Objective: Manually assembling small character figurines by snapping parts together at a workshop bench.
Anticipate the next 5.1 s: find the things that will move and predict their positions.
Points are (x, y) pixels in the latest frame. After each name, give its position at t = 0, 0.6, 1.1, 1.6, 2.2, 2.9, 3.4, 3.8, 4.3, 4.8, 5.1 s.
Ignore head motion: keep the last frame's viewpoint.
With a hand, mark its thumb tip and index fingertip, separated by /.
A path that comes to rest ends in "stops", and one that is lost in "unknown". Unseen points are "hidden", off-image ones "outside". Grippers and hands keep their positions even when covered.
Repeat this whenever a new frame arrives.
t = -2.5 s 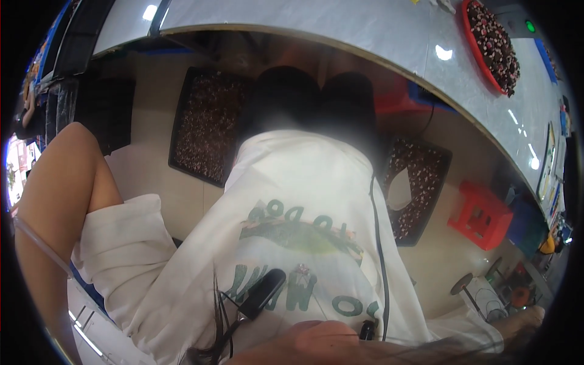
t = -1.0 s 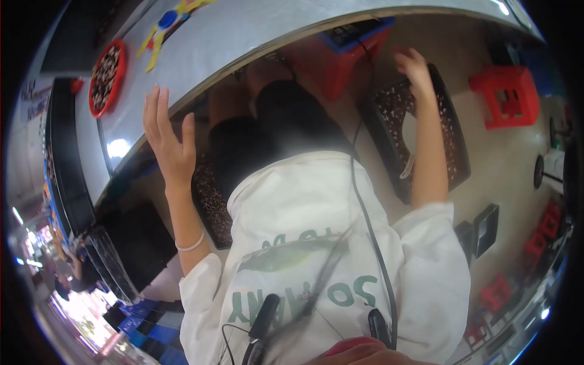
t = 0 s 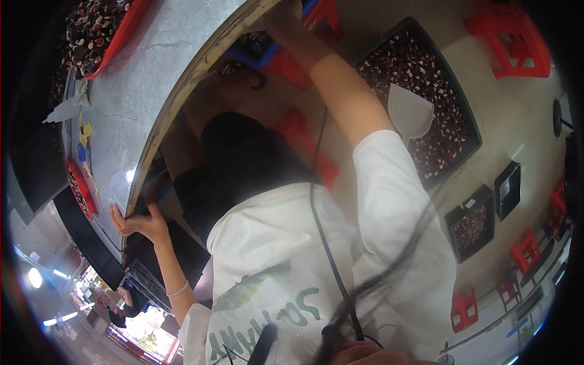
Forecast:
brown figurine head with peach face: hidden hidden hidden hidden hidden hidden hidden hidden hidden (72, 206) (102, 209)
brown figurine body with red bib: hidden hidden hidden hidden hidden hidden hidden hidden hidden (140, 0) (109, 102)
left hand: (147, 194)/(113, 206) (144, 197)/(117, 207) (90, 306)/(74, 277) (90, 285)/(86, 296) (93, 349)/(94, 347) outside (52, 225)/(46, 217) (63, 94)/(60, 83) (72, 89)/(67, 85) (78, 208)/(68, 198) (107, 211)/(99, 204)
right hand: (265, 8)/outside (281, 40)/(281, 34) (301, 126)/(298, 120) (259, 167)/(257, 159) (262, 166)/(257, 160) (240, 177)/(237, 169) (97, 10)/(83, 6) unknown

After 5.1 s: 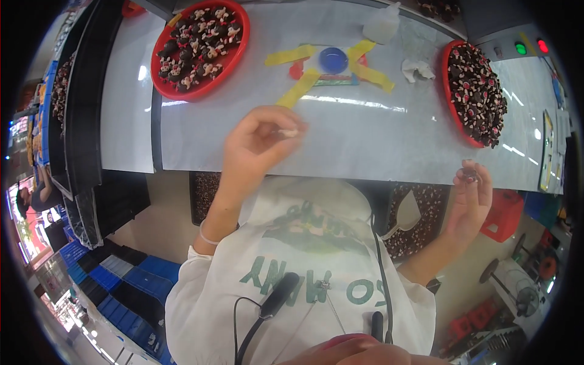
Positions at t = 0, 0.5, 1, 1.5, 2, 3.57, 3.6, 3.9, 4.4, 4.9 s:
brown figurine head with peach face: (286, 133) (307, 149) (313, 157) (309, 149) (301, 134) hidden hidden hidden hidden hidden
brown figurine body with red bib: (468, 175) (371, 61) (346, 57) (346, 61) (332, 122) hidden hidden hidden hidden hidden
left hand: (296, 145)/(291, 126) (306, 165)/(310, 141) (309, 173)/(319, 145) (308, 165)/(315, 134) (300, 152)/(303, 119) outside outside outside outside (268, 102)/(277, 84)
right hand: (469, 178)/(473, 164) (375, 72)/(375, 47) (355, 66)/(345, 43) (352, 68)/(345, 51) (325, 143)/(348, 97) (489, 100)/(489, 73) (488, 95)/(486, 68) (491, 92)/(494, 81) (481, 59)/(472, 42) (475, 82)/(473, 66)

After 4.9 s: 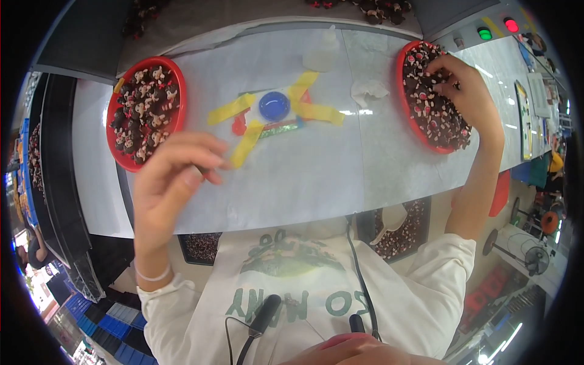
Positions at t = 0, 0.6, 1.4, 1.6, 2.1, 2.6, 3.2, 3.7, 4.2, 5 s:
brown figurine head with peach face: (197, 172) (251, 201) (271, 206) (268, 205) (270, 198) (266, 193) (262, 199) (256, 194) (219, 190) hidden
brown figurine body with red bib: hidden (438, 151) (300, 99) (287, 95) (283, 100) (299, 169) (274, 193) (263, 184) (229, 182) hidden
left hand: (209, 181)/(214, 160) (259, 215)/(257, 194) (275, 223)/(275, 195) (273, 220)/(271, 190) (274, 219)/(272, 187) (269, 214)/(264, 178) (269, 223)/(260, 183) (257, 211)/(252, 173) (233, 202)/(222, 162) outside
right hand: (440, 86)/(436, 69) (453, 152)/(438, 134) (312, 106)/(300, 80) (298, 99)/(283, 82) (296, 99)/(281, 90) (301, 179)/(309, 136) (276, 196)/(277, 191) (255, 218)/(261, 176) (274, 200)/(256, 177) (358, 180)/(350, 166)

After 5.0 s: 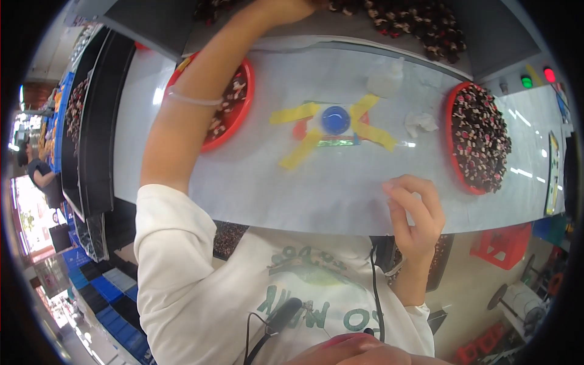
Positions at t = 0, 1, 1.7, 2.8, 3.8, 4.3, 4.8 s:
brown figurine head with peach face: hidden (263, 104) (288, 197) (307, 202) (314, 199) (309, 195) (307, 196)
brown figurine body with red bib: hidden hidden hidden (405, 136) (344, 120) (337, 187) (321, 191)
left hand: (325, 4)/outside (268, 119)/(267, 87) (296, 210)/(297, 188) (312, 217)/(313, 190) (314, 219)/(318, 184) (312, 209)/(311, 180) (310, 211)/(308, 179)
right hand: (396, 202)/(392, 187) (505, 148)/(505, 138) (512, 134)/(510, 123) (410, 145)/(406, 122) (360, 117)/(346, 109) (342, 199)/(347, 168) (322, 197)/(320, 186)

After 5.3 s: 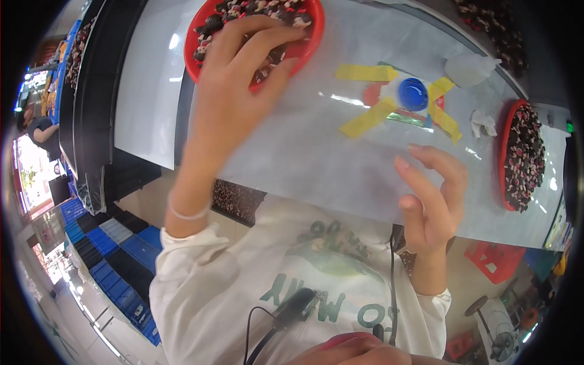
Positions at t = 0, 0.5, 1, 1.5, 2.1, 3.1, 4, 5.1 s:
brown figurine head with peach face: hidden hidden hidden hidden (367, 182) (372, 169) (345, 162) hidden
brown figurine body with red bib: hidden hidden hidden (531, 200) (429, 89) (430, 155) (359, 156) hidden
left hand: (288, 67)/(293, 42) (247, 24)/(244, 5) outside outside (369, 209)/(377, 170) (370, 190)/(376, 151) (369, 183)/(377, 144) outside
right hand: (389, 197)/(399, 163) (519, 163)/(525, 148) (542, 165)/(545, 153) (533, 204)/(535, 185) (435, 104)/(429, 77) (427, 171)/(441, 127) (368, 185)/(372, 162) (488, 186)/(491, 173)

